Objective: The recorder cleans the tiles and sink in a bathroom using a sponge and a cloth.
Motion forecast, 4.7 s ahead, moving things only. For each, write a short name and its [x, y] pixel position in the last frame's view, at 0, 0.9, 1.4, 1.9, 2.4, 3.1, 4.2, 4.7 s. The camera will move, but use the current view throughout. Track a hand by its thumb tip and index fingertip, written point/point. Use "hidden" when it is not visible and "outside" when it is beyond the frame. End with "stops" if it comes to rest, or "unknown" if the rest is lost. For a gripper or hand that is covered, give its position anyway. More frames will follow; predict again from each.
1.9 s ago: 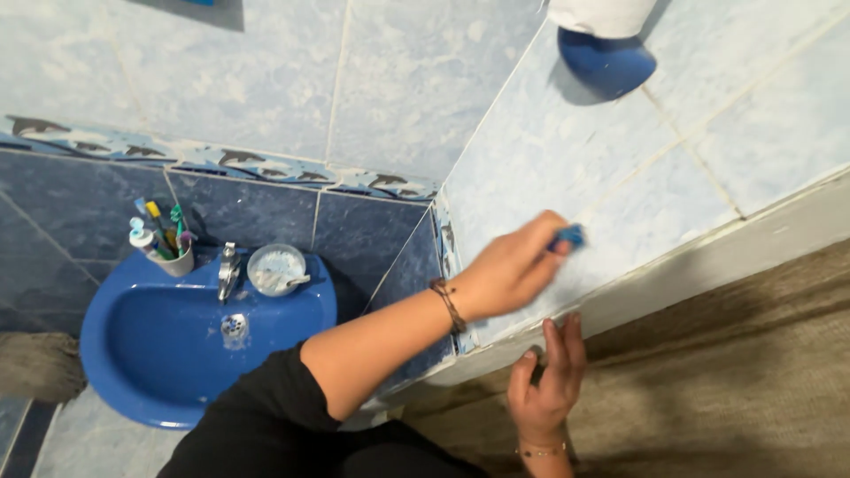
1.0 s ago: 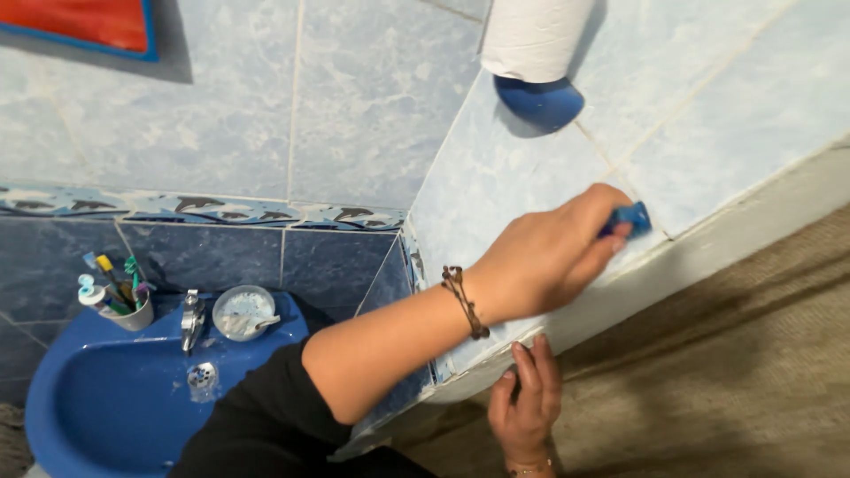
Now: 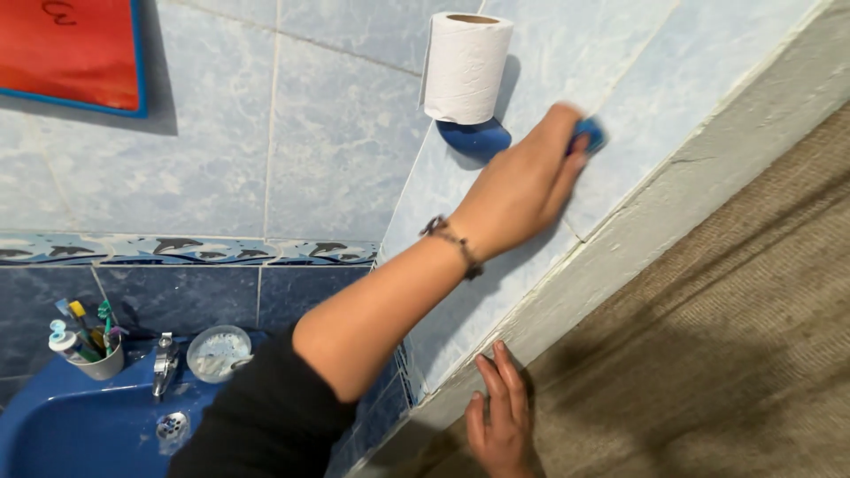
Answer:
small blue scrub brush: [587, 135] [590, 76] [591, 77] [596, 30] outside outside [500, 173] [498, 175]
left hand: [584, 158]/[577, 137] [594, 109]/[585, 87] [598, 105]/[588, 85] [602, 67]/[592, 47] [630, 33]/[618, 16] outside [510, 202]/[506, 185] [510, 209]/[508, 196]
right hand: [483, 390]/[484, 358] [485, 383]/[490, 352] [556, 248]/[625, 205] [531, 223]/[613, 193] [525, 223]/[606, 197] [520, 233]/[593, 207] [523, 244]/[595, 216] [535, 251]/[593, 218]

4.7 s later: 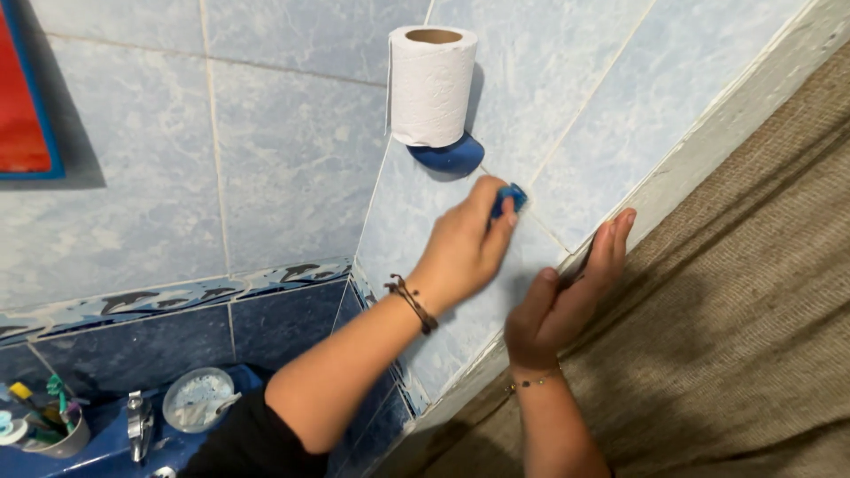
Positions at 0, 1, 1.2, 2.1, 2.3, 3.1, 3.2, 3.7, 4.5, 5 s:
small blue scrub brush: [510, 200] [474, 193] [443, 262] outside outside outside outside outside stops
white cloth: [202, 408] [202, 408] [202, 408] [202, 408] [202, 408] [193, 401] [207, 399] [160, 388] [182, 438] [195, 468]
left hand: [515, 222]/[510, 208] [485, 205]/[475, 189] [450, 266]/[441, 256] outside outside outside outside [255, 422]/[233, 400] [253, 406]/[267, 389] [233, 434]/[256, 422]
right hand: [555, 267]/[609, 225] [565, 275]/[600, 235] [568, 271]/[603, 231] [267, 444]/[256, 437] [267, 412]/[249, 403] [251, 391]/[250, 388] [254, 400]/[254, 400] [244, 377]/[246, 373] [240, 405]/[228, 389] [238, 449]/[223, 430]

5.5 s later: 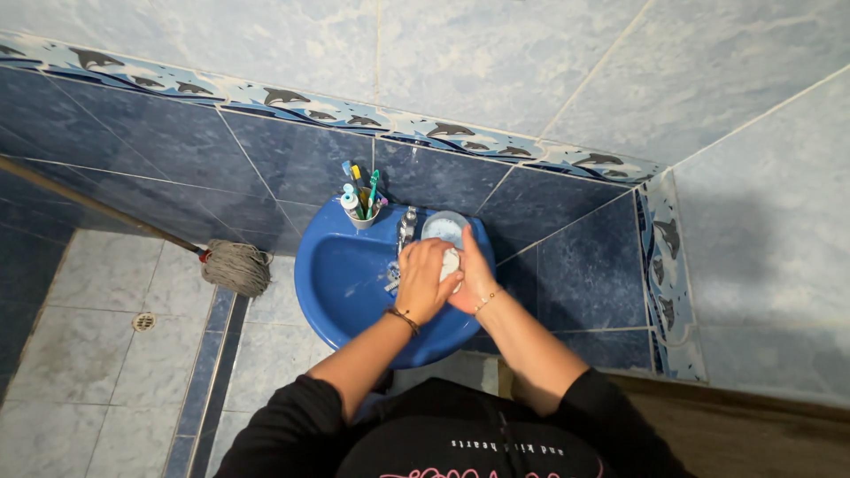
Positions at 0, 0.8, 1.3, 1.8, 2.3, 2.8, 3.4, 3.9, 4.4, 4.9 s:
white cloth: [450, 266] [449, 262] [448, 259] [515, 265] [596, 269] outside outside outside hidden hidden
left hand: [460, 275]/[449, 244] [440, 254]/[439, 257] [451, 254]/[449, 252] [511, 266]/[506, 258] [582, 245]/[584, 256] outside outside outside outside unknown
right hand: [466, 228]/[429, 240] [452, 244]/[426, 250] [461, 264]/[455, 241] [537, 261]/[540, 237] [620, 283]/[615, 258] outside outside outside outside outside

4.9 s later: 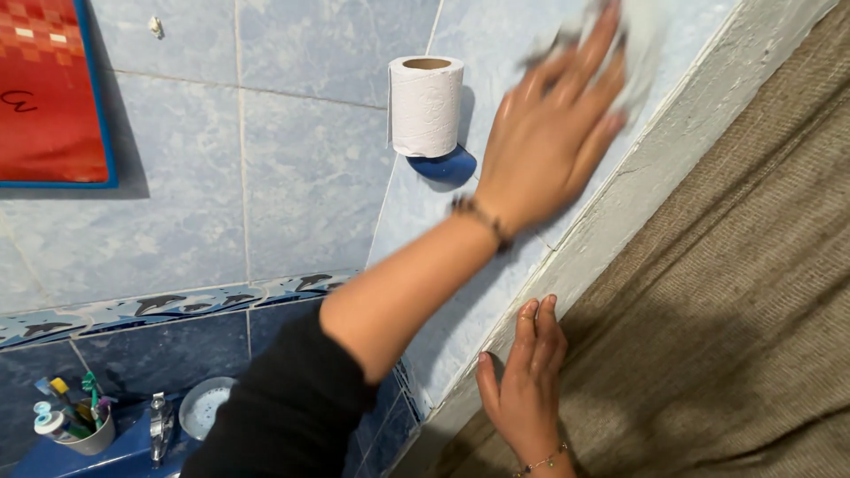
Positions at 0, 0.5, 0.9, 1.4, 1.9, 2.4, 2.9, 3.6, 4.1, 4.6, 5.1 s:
white cloth: [624, 46] [469, 266] [484, 235] [432, 348] [436, 268] [453, 204] [406, 166] [463, 201] [506, 154] [419, 232] [402, 343]
left hand: [616, 118]/[621, 59] [484, 313]/[473, 287] [495, 286]/[489, 252] [446, 386]/[442, 363] [457, 305]/[447, 278] [459, 238]/[451, 206] [421, 191]/[409, 162] [481, 239]/[463, 202] [527, 177]/[494, 161] [433, 256]/[415, 228] [418, 364]/[410, 345]
right hand: [485, 352]/[532, 304] [488, 354]/[541, 303] [490, 355]/[537, 304] [501, 365]/[536, 311] [495, 367]/[523, 319] [490, 371]/[522, 321] [490, 371]/[529, 325] [482, 371]/[524, 324] [481, 377]/[519, 327] [479, 377]/[515, 329] [481, 372]/[519, 322]

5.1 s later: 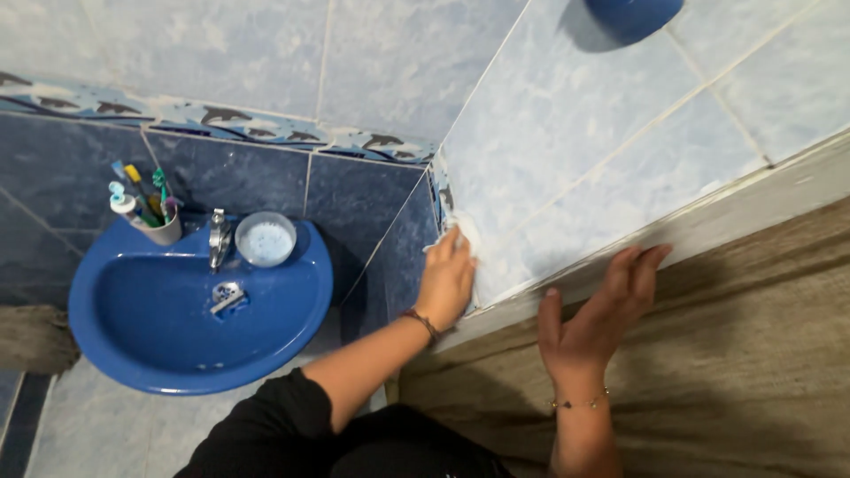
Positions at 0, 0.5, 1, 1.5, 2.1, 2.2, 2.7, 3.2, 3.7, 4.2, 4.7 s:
white cloth: [458, 238] [461, 286] [442, 246] [449, 235] [442, 162] [446, 162] [447, 215] [458, 293] [446, 292] [418, 299] [448, 235]
left hand: [470, 263]/[466, 241] [468, 324]/[469, 298] [453, 276]/[456, 250] [463, 258]/[460, 232] [455, 177]/[450, 155] [456, 176]/[451, 154] [459, 238]/[455, 215] [467, 324]/[464, 292] [455, 316]/[452, 289] [424, 308]/[421, 296] [466, 257]/[462, 235]
right hand: [554, 288]/[631, 248] [543, 287]/[598, 244] [537, 284]/[578, 242] [519, 281]/[598, 248] [522, 290]/[612, 265] [525, 289]/[613, 268] [530, 283]/[620, 263] [519, 272]/[604, 256] [517, 275]/[590, 250] stops

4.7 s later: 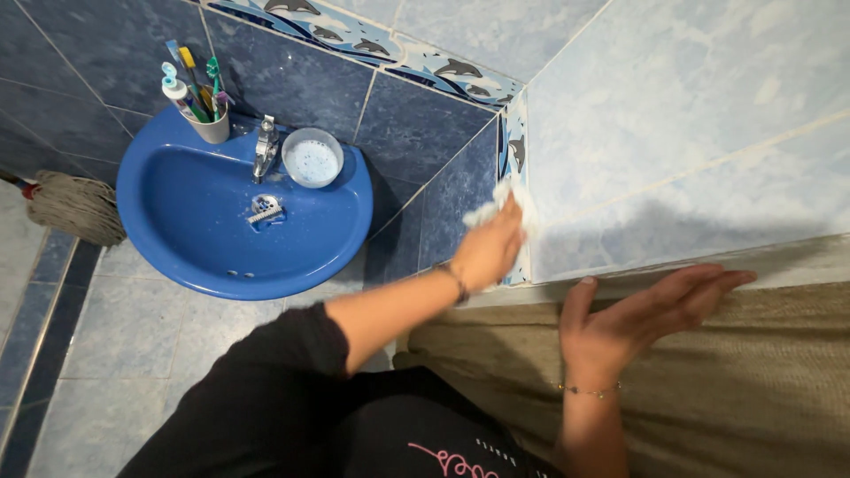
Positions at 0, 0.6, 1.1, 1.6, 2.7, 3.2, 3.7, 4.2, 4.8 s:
white cloth: [505, 204] [514, 265] [513, 134] [496, 180] outside outside outside outside outside
left hand: [521, 233]/[521, 207] [520, 304]/[524, 261] [529, 156]/[523, 132] [496, 189]/[493, 184] [363, 142]/[383, 148] [313, 71]/[339, 75] outside outside outside
right hand: [590, 277]/[707, 274] [584, 281]/[706, 273] [581, 277]/[710, 287] [595, 289]/[733, 311] outside outside outside outside outside

